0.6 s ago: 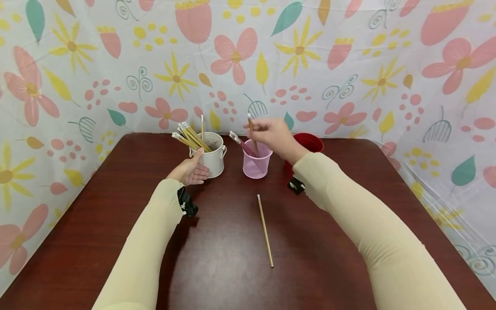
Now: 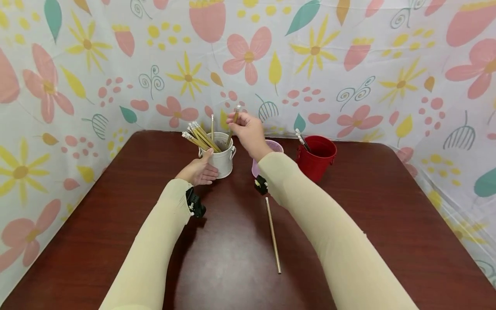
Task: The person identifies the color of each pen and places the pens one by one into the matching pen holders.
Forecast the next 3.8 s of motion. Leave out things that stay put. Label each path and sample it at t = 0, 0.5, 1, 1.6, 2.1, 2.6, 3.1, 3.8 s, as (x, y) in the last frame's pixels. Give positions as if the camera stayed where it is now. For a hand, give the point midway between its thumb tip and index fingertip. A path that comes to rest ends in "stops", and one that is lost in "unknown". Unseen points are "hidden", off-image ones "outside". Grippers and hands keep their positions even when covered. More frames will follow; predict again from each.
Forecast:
yellow pencil: (233, 127) (221, 142) hidden hidden hidden hidden hidden hidden
yellow pencil: (273, 235) (273, 235) (273, 235) (273, 235) (279, 234) (278, 206) (269, 154) (231, 122)
right hand: (236, 121) (225, 138) (230, 147) (279, 212) (284, 213) (287, 188) (280, 144) (240, 108)

